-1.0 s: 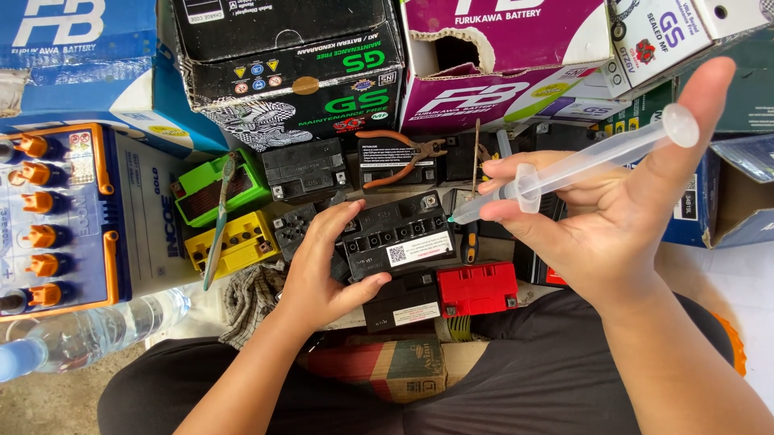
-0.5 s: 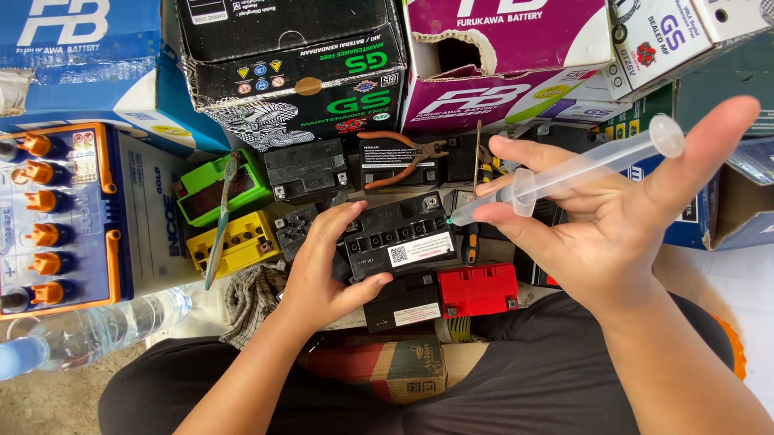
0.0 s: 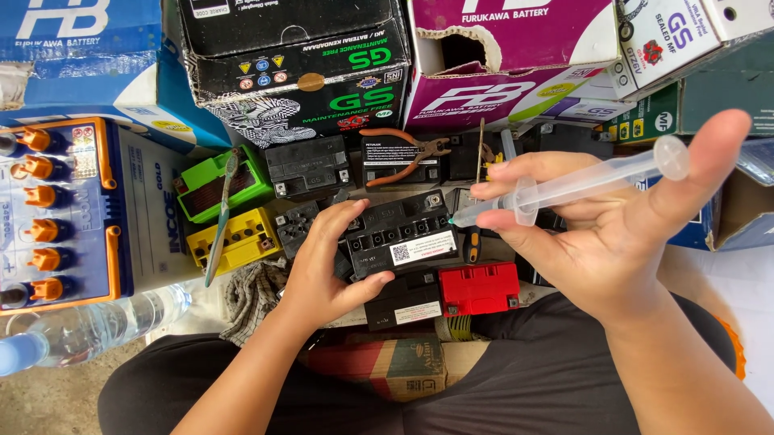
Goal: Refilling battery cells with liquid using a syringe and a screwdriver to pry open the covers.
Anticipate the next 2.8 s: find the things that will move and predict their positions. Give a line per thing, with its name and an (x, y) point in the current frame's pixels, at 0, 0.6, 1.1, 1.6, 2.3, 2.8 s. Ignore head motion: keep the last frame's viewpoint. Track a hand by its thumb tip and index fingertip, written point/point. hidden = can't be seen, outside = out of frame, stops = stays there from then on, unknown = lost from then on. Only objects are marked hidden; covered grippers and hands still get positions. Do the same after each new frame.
large clear plastic syringe: (562, 188) (560, 193) (554, 193) (555, 199) stops
right hand: (491, 223)/(723, 153) (493, 216)/(724, 179) (483, 215)/(646, 156) (494, 223)/(641, 179) (495, 221)/(641, 188) (496, 227)/(631, 197)

